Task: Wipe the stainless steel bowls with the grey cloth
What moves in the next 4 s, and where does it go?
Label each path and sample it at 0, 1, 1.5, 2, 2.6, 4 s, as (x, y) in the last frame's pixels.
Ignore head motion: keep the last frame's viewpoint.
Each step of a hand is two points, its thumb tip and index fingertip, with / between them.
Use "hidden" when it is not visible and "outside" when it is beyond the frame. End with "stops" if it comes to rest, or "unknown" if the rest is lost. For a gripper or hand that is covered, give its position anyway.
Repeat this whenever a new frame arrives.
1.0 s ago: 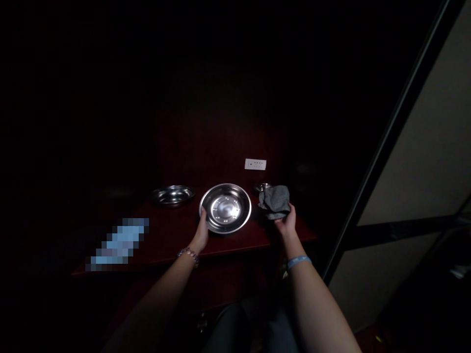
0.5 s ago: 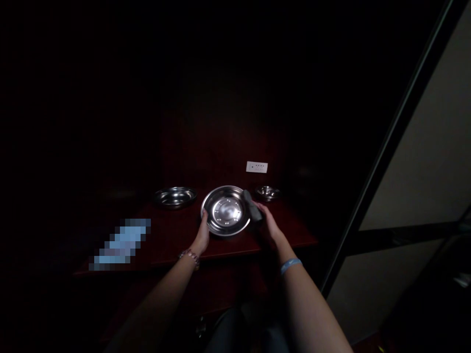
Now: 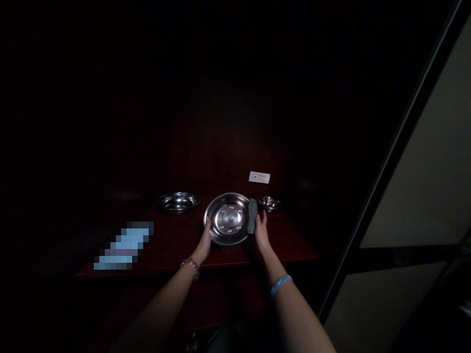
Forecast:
stainless steel bowl: (229, 219) (235, 211) (236, 214) (237, 215) (239, 211) (245, 218)
grey cloth: (252, 216) (252, 224) (249, 228) (253, 224) (250, 228) hidden
left hand: (209, 219)/(216, 215) (239, 244)/(240, 235) (234, 235)/(237, 236) (217, 220)/(223, 217) (236, 235)/(238, 234) (240, 238)/(237, 224)
right hand: (256, 215)/(259, 209) (244, 223)/(242, 222) (244, 223)/(242, 225) (247, 222)/(248, 223) (239, 228)/(238, 230) unknown

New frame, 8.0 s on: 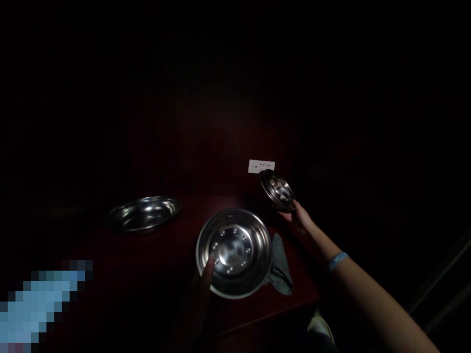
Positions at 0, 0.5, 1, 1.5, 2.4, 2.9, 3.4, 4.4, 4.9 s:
stainless steel bowl: (233, 252) (225, 246) (226, 263) (225, 255) (218, 251) (221, 248) hidden hidden hidden
stack of stainless steel bowls: (277, 190) (263, 208) (240, 239) (228, 240) (219, 241) (221, 240) (260, 213) (278, 198) (276, 200)
left hand: (207, 258)/(213, 248) (204, 248)/(213, 245) (193, 250)/(192, 237) (184, 252)/(199, 238) (170, 258)/(193, 238) (173, 257)/(194, 238) (195, 249)/(203, 235) (223, 262)/(229, 256) (223, 263)/(229, 260)

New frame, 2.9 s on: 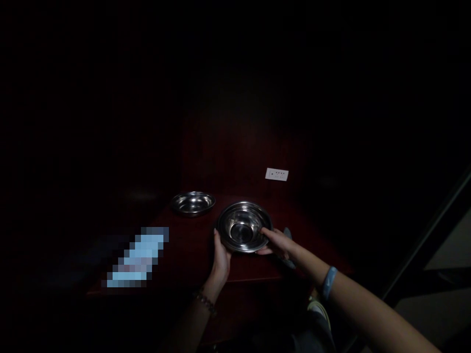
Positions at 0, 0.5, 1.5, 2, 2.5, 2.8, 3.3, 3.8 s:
stack of stainless steel bowls: (244, 226) (272, 211) (288, 202) stops
left hand: (214, 231)/(226, 222) (228, 228)/(231, 222) (245, 240)/(248, 238) (244, 241)/(247, 241) (246, 241)/(250, 245) (244, 241)/(249, 243) (210, 210)/(206, 209) (208, 215)/(201, 218)
right hand: (256, 229)/(254, 233) (282, 218)/(277, 220) (295, 205)/(295, 207) (295, 205)/(295, 208) unknown

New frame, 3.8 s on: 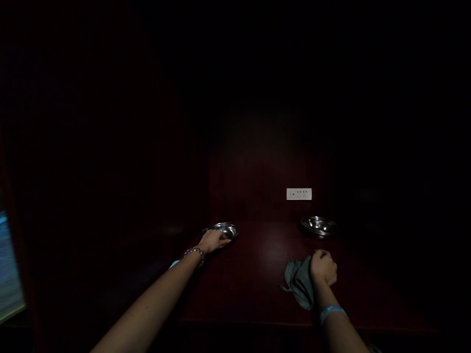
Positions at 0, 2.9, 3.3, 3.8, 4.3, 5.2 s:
grey cloth: (300, 280) (300, 280) (300, 280) (300, 280) (296, 259) (255, 240)
stainless steel bowl: (223, 231) (264, 245) (264, 248) (262, 245) (256, 242) (260, 247)
left hand: (231, 241)/(226, 245) (248, 237)/(257, 239) (249, 239)/(257, 242) (245, 238)/(249, 239) (241, 237)/(244, 236) (244, 239)/(248, 239)
right hand: (321, 253)/(320, 254) (295, 231)/(290, 235) (297, 238)/(299, 236) (291, 258)/(302, 253) (302, 281)/(298, 259) (271, 253)/(260, 240)

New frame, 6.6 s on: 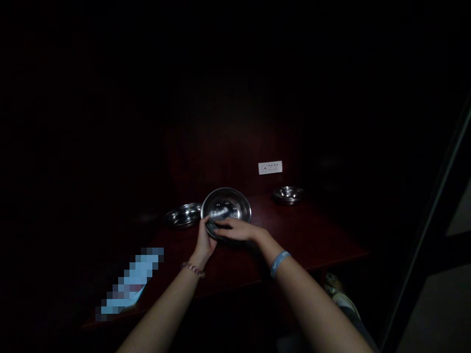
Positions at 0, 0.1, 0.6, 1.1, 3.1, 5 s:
grey cloth: (217, 225) (215, 225) (228, 235) (256, 207) (260, 214) (248, 217)
stainless steel bowl: (226, 212) (227, 212) (224, 214) (230, 218) (241, 213) (240, 200)
left hand: (209, 217)/(214, 213) (209, 217)/(213, 214) (206, 217)/(210, 214) (211, 217)/(217, 214) (223, 210)/(224, 209) (238, 215)/(241, 215)

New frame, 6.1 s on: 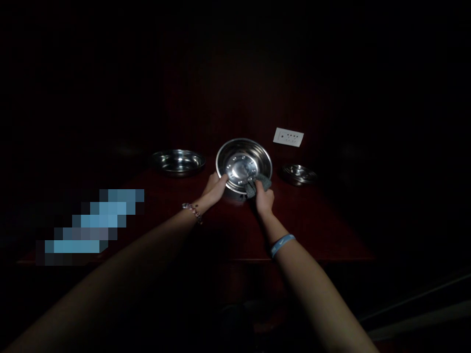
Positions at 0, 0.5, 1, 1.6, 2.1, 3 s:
left hand: (227, 176)/(230, 179) (224, 171)/(229, 176) (234, 174)/(236, 171) (226, 171)/(227, 170) (224, 174)/(225, 176) (235, 182)/(234, 174)

